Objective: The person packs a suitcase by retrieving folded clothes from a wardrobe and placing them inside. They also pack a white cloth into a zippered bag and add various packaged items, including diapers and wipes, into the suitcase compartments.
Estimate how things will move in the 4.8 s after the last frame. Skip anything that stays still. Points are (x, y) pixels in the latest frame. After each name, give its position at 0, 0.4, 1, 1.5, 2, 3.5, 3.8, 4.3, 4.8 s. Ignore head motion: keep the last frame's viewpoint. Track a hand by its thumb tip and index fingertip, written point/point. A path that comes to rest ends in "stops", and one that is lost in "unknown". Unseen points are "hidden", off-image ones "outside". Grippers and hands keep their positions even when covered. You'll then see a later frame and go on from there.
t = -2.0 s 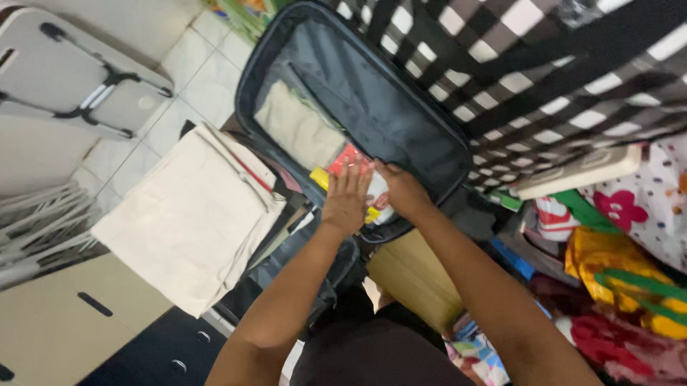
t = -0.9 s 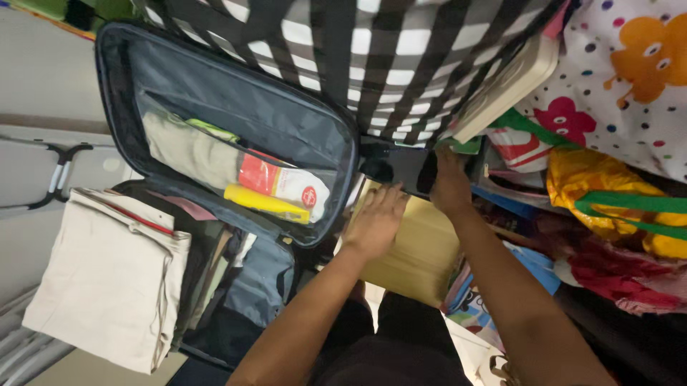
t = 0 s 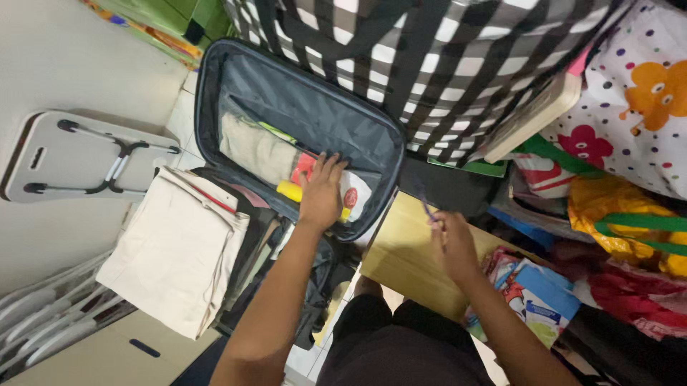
thin purple comb: (426, 206) (333, 142) (320, 163) hidden hidden hidden (311, 196) stops
left hand: (340, 189)/(342, 163) (329, 184)/(334, 174) (323, 168)/(328, 167) (232, 116)/(220, 105) (233, 114)/(229, 112) (351, 182)/(352, 174) (375, 190)/(375, 182) (338, 173)/(310, 148) (394, 239)/(361, 204)
right hand: (435, 223)/(434, 217) (350, 168)/(349, 159) (343, 173)/(341, 168) (349, 171)/(353, 167) (306, 167)/(306, 158) (355, 162)/(351, 157) (404, 170)/(408, 160) (379, 198)/(387, 186) (422, 250)/(428, 232)

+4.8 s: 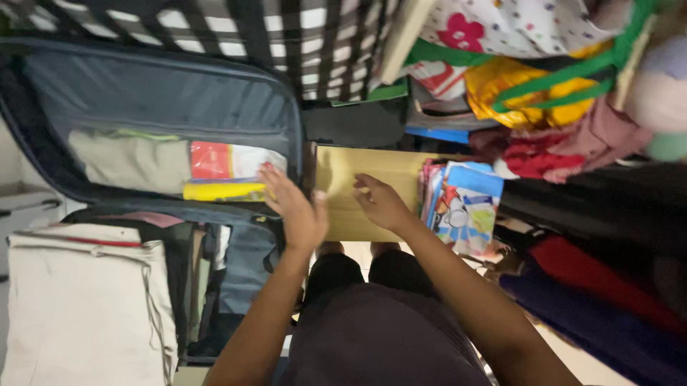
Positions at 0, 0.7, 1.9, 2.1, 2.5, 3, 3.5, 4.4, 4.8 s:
blue Milkita print garment: (468, 208) (473, 216) (380, 212) (373, 211) (373, 212) (376, 219) (379, 216) (372, 207) (377, 219)
left hand: (321, 193)/(276, 170) (442, 231)/(425, 214) (369, 244)/(347, 232) (352, 247)/(327, 247) (348, 249)/(340, 245) (350, 262)/(351, 255) (353, 236)/(351, 226) (360, 213)/(348, 216) (372, 219)/(365, 211)
right hand: (355, 194)/(357, 176) (494, 240)/(502, 230) (398, 241)/(411, 221) (396, 245)/(405, 236) (400, 247)/(409, 234) (403, 260)/(400, 247) (409, 238)/(408, 229) (394, 217)/(389, 211) (403, 232)/(397, 220)

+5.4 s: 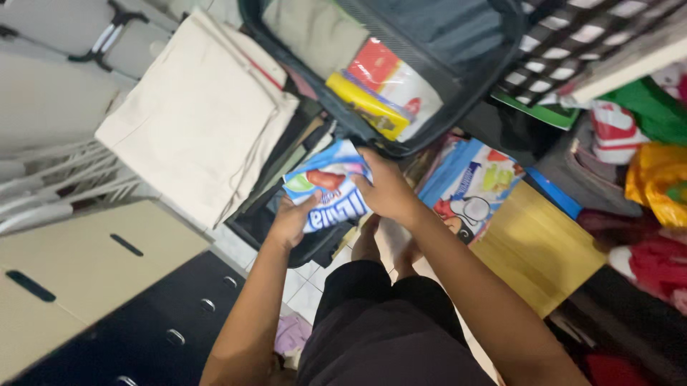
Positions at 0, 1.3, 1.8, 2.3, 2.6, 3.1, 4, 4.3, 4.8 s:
blue Milkita print garment: (330, 187) (340, 157) (332, 158) (333, 160) (343, 171) stops
blue cartoon print garment: (470, 190) (470, 190) (470, 190) (469, 186) (467, 193) (466, 197) (475, 207) (462, 207) (474, 202)
left hand: (320, 194)/(318, 179) (334, 169)/(327, 169) (357, 184)/(362, 153) (359, 153)/(361, 151) (427, 220)/(437, 206) (433, 227)/(443, 221) (454, 232)/(462, 229) (435, 218)/(442, 195) (453, 206)/(455, 181)
right hand: (352, 175)/(357, 147) (376, 229)/(375, 216) (378, 238)/(378, 218) (456, 219)/(466, 208) (465, 224)/(474, 221) (461, 243)/(464, 238) (471, 258)/(481, 235) (467, 239)/(466, 230) (484, 227)/(488, 220)

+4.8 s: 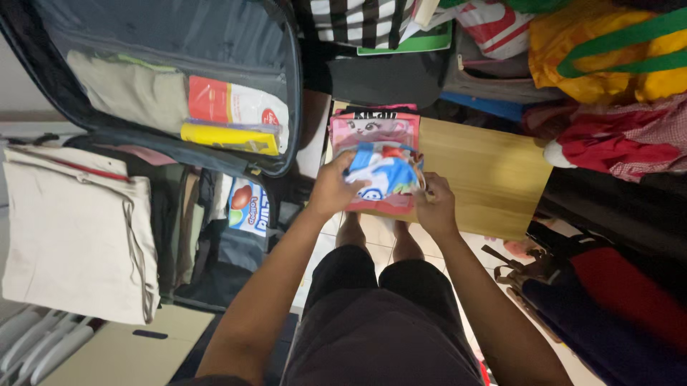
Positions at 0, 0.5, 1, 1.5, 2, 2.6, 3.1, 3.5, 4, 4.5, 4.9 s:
blue cartoon print garment: (382, 173) (376, 189) (369, 183) (367, 185) (410, 193) (426, 198) (413, 198) (391, 209) (237, 213) (244, 198) (230, 200)
left hand: (368, 184)/(360, 160) (338, 210)/(338, 207) (354, 205)/(351, 208) (358, 204)/(352, 198) (346, 210)/(364, 192) (416, 219)/(391, 192) (388, 229)/(384, 192) (361, 214)/(350, 199) (223, 225)/(215, 218) (258, 214)/(248, 216) (261, 207)/(251, 183)
right hand: (413, 186)/(414, 179) (400, 226)/(385, 217) (388, 239)/(379, 235) (406, 175)/(412, 179) (423, 189)/(417, 169) (452, 198)/(461, 171) (439, 218)/(438, 186) (426, 194)/(430, 184) (260, 212)/(243, 165) (254, 216)/(238, 194) (259, 233)/(244, 221)

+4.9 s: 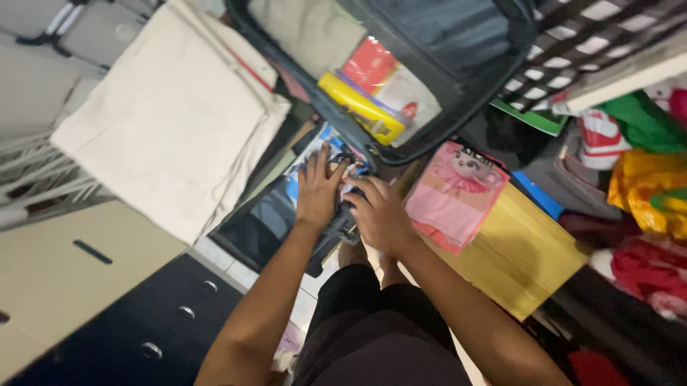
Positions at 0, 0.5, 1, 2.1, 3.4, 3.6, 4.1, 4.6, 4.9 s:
blue cartoon print garment: (325, 166) (319, 167) (309, 167) stops
pink ballerina print garment: (455, 191) (456, 186) (447, 194) (485, 194) (467, 197) (445, 219) (323, 177) (338, 172) (343, 174)
left hand: (340, 186)/(345, 159) (347, 168)/(352, 164) (428, 219)/(433, 213) (449, 211)/(462, 207) (444, 207)/(421, 170) (437, 246)/(429, 190) (317, 188)/(311, 166) (335, 168)/(326, 148) (335, 178)/(330, 159)
right hand: (353, 214)/(346, 195) (438, 218)/(453, 193) (472, 188)/(486, 166) (499, 238)/(490, 231) (490, 213)/(488, 202) (467, 225)/(461, 210) (338, 171)/(339, 158) (374, 188)/(373, 173) (396, 193)/(395, 177)

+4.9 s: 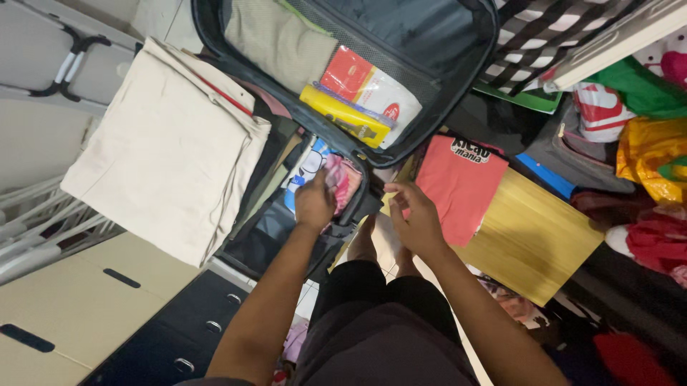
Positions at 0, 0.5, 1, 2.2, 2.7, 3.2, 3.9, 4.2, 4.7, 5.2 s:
pink ballerina print garment: (341, 184) (341, 185) (338, 185) (327, 200) (327, 200) (327, 200) (327, 200) (327, 200) hidden hidden
coral cat print garment: (459, 189) (459, 189) (449, 191) (445, 224) (423, 225) (406, 244) (302, 181) (297, 174) (302, 174) (305, 178)
left hand: (332, 190)/(327, 171) (347, 191)/(347, 166) (342, 184)/(345, 166) (416, 217)/(407, 218) (414, 223)/(402, 223) (407, 250)/(399, 228) (309, 185)/(308, 167) (302, 184)/(295, 166) (324, 202)/(310, 164) (327, 181)/(321, 161)
right hand: (391, 202)/(389, 186) (421, 213)/(421, 193) (452, 223)/(462, 205) (447, 250)/(445, 238) (447, 238)/(452, 215) (409, 256)/(409, 230) (316, 228)/(320, 203) (311, 218)/(307, 194) (319, 205)/(308, 170) (351, 222)/(340, 211)

